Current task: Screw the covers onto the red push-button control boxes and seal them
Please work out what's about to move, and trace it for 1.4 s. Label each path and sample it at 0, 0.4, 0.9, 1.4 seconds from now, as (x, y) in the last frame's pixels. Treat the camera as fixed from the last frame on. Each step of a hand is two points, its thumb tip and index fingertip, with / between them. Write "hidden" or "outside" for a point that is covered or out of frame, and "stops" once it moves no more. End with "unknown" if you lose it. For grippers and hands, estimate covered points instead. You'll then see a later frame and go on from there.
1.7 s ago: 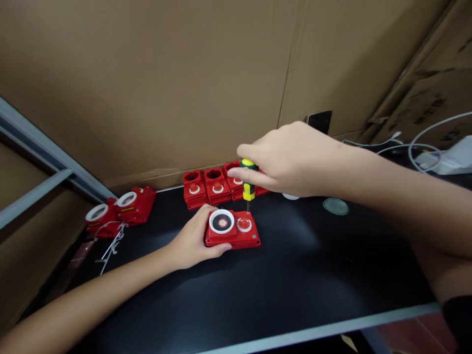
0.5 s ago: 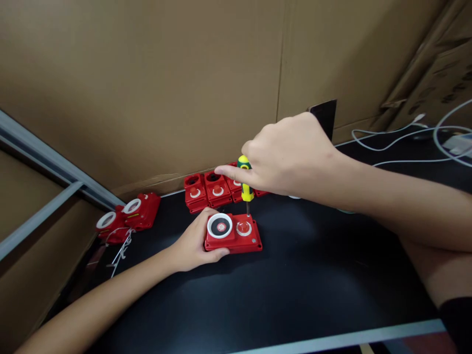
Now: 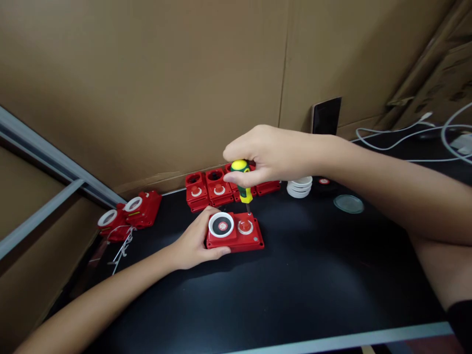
right hand: (221, 181)/(252, 170) (222, 192)/(264, 172) (232, 215)/(255, 195) (238, 211)/(250, 195)

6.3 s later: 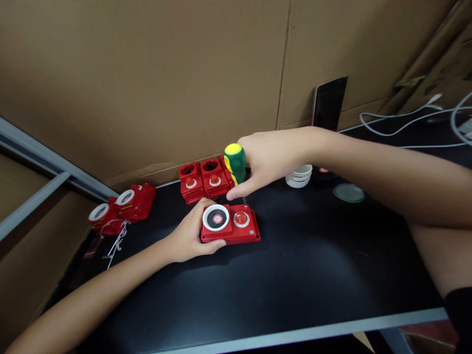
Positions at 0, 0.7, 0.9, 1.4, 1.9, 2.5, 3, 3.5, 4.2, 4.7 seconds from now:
right hand: (228, 202)/(242, 182) (230, 204)/(253, 179) (233, 202)/(249, 184) (234, 206)/(251, 184) (249, 202)/(250, 189) (237, 206)/(252, 184) (243, 208)/(241, 187) (250, 199)/(235, 198) (250, 206)/(232, 200) (247, 203)/(238, 196)

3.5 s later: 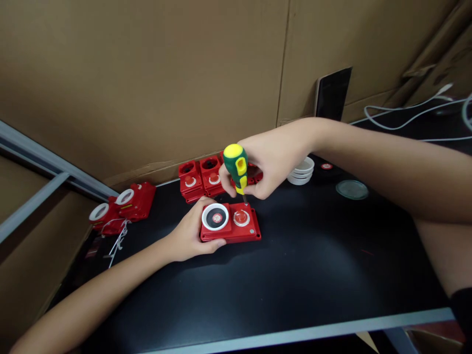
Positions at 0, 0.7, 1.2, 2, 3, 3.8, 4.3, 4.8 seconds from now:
green and yellow screwdriver: (238, 172) (239, 172) (241, 170) (248, 179) (254, 168) (249, 191) (241, 200) hidden
right hand: (250, 198)/(234, 196) (250, 204)/(231, 199) (246, 201)/(237, 194) (250, 224)/(246, 204) (252, 193)/(247, 189) (248, 212)/(259, 197) (250, 207)/(253, 202) unknown

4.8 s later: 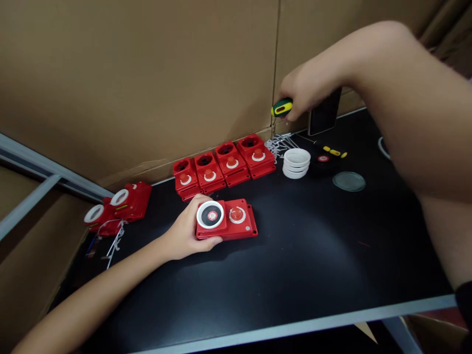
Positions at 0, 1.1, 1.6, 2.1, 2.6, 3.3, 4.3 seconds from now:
green and yellow screwdriver: hidden (244, 118) (244, 182) (238, 193) (240, 193) (225, 166) (225, 166)
red control box with white ring: (226, 220) (227, 219) (227, 220) (227, 220) (227, 221) (220, 205) (218, 204)
left hand: (222, 241)/(215, 206) (223, 241)/(216, 207) (223, 240)/(216, 207) (223, 240)/(216, 208) (223, 241)/(216, 206) (220, 218)/(205, 197) (219, 217)/(204, 195)

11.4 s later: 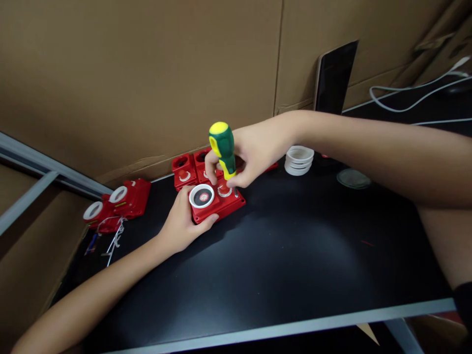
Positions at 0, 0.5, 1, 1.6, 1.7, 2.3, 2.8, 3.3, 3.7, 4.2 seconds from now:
green and yellow screwdriver: (225, 154) (220, 154) (218, 156) (214, 158) (221, 160) (247, 163) (265, 188) (256, 180) (248, 177) (263, 188)
red control box with white ring: (217, 200) (217, 199) (217, 200) (217, 200) (217, 202) (222, 206) (224, 209) stops
left hand: (217, 215)/(202, 192) (217, 214)/(203, 191) (216, 214)/(202, 191) (217, 214)/(202, 192) (218, 214)/(203, 193) (220, 221)/(210, 199) (222, 226)/(213, 201) stops

